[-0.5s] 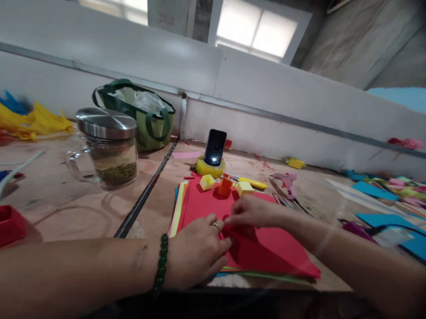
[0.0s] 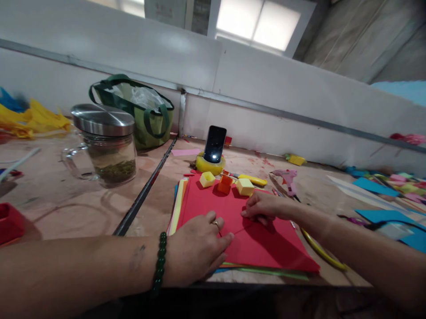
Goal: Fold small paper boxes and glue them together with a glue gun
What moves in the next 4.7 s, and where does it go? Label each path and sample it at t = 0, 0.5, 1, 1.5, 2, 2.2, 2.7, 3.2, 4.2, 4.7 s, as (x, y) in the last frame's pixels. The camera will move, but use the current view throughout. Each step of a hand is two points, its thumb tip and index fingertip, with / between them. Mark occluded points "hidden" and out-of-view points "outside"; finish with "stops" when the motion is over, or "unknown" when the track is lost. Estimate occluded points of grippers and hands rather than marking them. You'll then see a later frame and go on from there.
folded red paper piece: (237, 223) (237, 228) (238, 224) (237, 228) (237, 231) (240, 230) (241, 231) (232, 221) (221, 193) (219, 195)
left hand: (228, 254)/(229, 240) (229, 254)/(230, 241) (226, 252)/(226, 245) (223, 251)/(221, 245) (225, 251)/(222, 251) (227, 251)/(225, 252) (228, 252)/(222, 253) (231, 241)/(230, 219) (233, 209)/(226, 197) (230, 214)/(224, 196)
right hand: (241, 215)/(255, 220) (224, 222)/(240, 223) (243, 217)/(262, 225) (259, 226)/(278, 229) (239, 229)/(255, 231) (250, 225)/(265, 227) (254, 237)/(269, 237) (249, 234)/(250, 223) (222, 197)/(223, 202) (226, 193)/(225, 202)

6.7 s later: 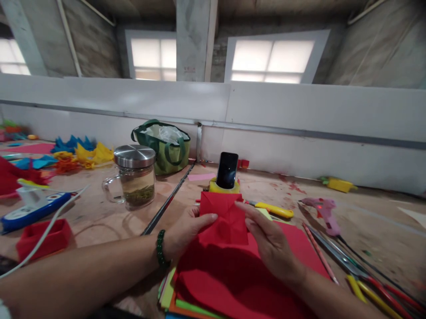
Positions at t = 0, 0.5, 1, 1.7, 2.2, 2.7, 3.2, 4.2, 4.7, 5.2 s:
left hand: (223, 217)/(227, 215) (225, 217)/(227, 213) (226, 222)/(227, 211) (228, 226)/(231, 215) (227, 223)/(228, 213) (214, 215)/(213, 184) (224, 223)/(229, 219) (224, 218)/(214, 196) (227, 214)/(227, 222) (226, 218)/(225, 220)
right hand: (248, 221)/(236, 204) (248, 228)/(233, 223) (243, 226)/(235, 221) (237, 223)/(244, 214) (244, 230)/(228, 227) (247, 225)/(236, 221) (241, 232)/(234, 206) (236, 219)/(246, 209) (235, 217)/(231, 217) (232, 222)/(230, 221)

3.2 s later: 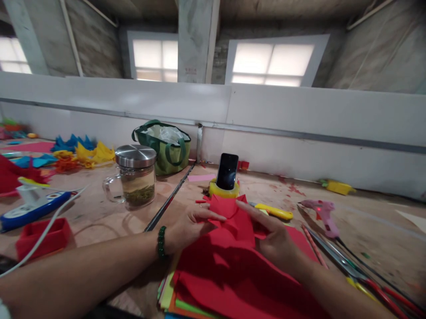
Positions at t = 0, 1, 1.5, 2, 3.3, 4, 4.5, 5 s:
folded red paper piece: (230, 222) (226, 214) (228, 218) (227, 219) (228, 223) (226, 224) (222, 224) (228, 236)
left hand: (224, 224)/(228, 220) (224, 219)/(214, 197) (227, 215)/(227, 223) (226, 219)/(224, 221) (216, 213)/(217, 207) (218, 211)/(218, 220) (223, 214)/(220, 221) (221, 241)/(224, 248)
right hand: (241, 233)/(234, 206) (236, 219)/(245, 210) (234, 218)/(231, 218) (232, 223)/(229, 222) (236, 222)/(231, 216) (236, 239)/(223, 225) (235, 245)/(221, 229) (234, 234)/(231, 229)

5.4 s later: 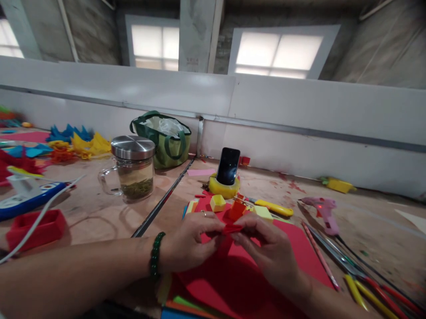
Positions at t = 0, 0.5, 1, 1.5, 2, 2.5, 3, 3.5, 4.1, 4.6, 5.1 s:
folded red paper piece: (228, 234) (230, 236) (229, 237) (228, 238) (230, 234) (230, 232) (227, 236) (227, 243) (229, 246) (230, 249) (227, 245)
left hand: (222, 238)/(225, 244) (224, 243)/(235, 236) (222, 239)/(232, 236) (223, 240)/(232, 241) (228, 238)/(232, 238) (226, 237)/(233, 238) (224, 238)/(231, 234) (227, 237)/(222, 245) (227, 239)/(222, 244) (235, 233)/(218, 228) (227, 229)/(219, 233)
right hand: (234, 232)/(233, 230) (236, 236)/(234, 231) (235, 235)/(232, 232) (234, 233)/(234, 231) (234, 230)/(234, 230) (235, 230)/(232, 228) (235, 235)/(233, 230) (232, 237)/(230, 236) (229, 233)/(231, 240) (234, 223)/(237, 233) (234, 223)/(237, 231)

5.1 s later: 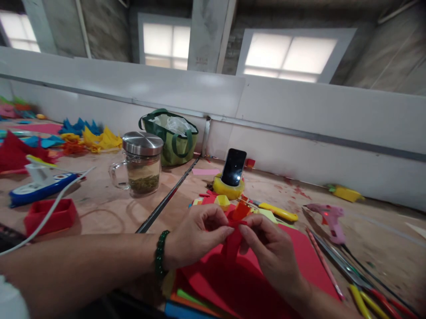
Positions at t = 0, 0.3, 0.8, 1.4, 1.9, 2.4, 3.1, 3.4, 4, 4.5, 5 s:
folded red paper piece: (232, 245) (230, 256) (234, 252) (238, 246) (238, 245) (251, 231) (240, 230) (233, 230) (226, 218) (226, 220) (228, 227)
left hand: (233, 229)/(225, 232) (234, 234)/(226, 236) (238, 234)/(229, 235) (243, 246)/(240, 248) (241, 266)/(231, 266) (229, 267)/(232, 261) (234, 226)/(231, 235) (227, 224)/(227, 231) (234, 219)/(232, 219) (232, 216)/(228, 203) (244, 234)/(242, 237)
right hand: (240, 224)/(243, 232) (236, 227)/(238, 237) (237, 223)/(240, 234) (244, 214)/(245, 224) (248, 215)/(250, 225) (263, 199)/(262, 207) (253, 215)/(252, 224) (243, 223)/(243, 222) (237, 224)/(238, 231) (233, 229)/(237, 241) (243, 229)/(240, 228)

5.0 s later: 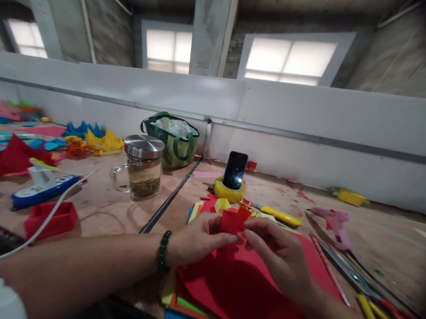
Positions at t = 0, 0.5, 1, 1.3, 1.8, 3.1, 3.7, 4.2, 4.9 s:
folded red paper piece: (229, 232) (233, 245) (235, 244) (229, 246) (226, 244) stops
left hand: (245, 240)/(244, 242) (239, 264)/(241, 266) (243, 263)/(239, 263) (245, 258)/(236, 253) (239, 252)/(234, 249) (242, 256)/(237, 253) (244, 254)/(236, 252) (244, 252)/(237, 251) (245, 250)/(238, 257)
right hand: (244, 234)/(242, 234) (242, 242)/(241, 239) (242, 236)/(247, 246) (243, 231)/(248, 244) (245, 239)/(243, 236) (242, 238)/(243, 250) (236, 239)/(239, 248) (237, 235)/(242, 246) (236, 232)/(243, 249)

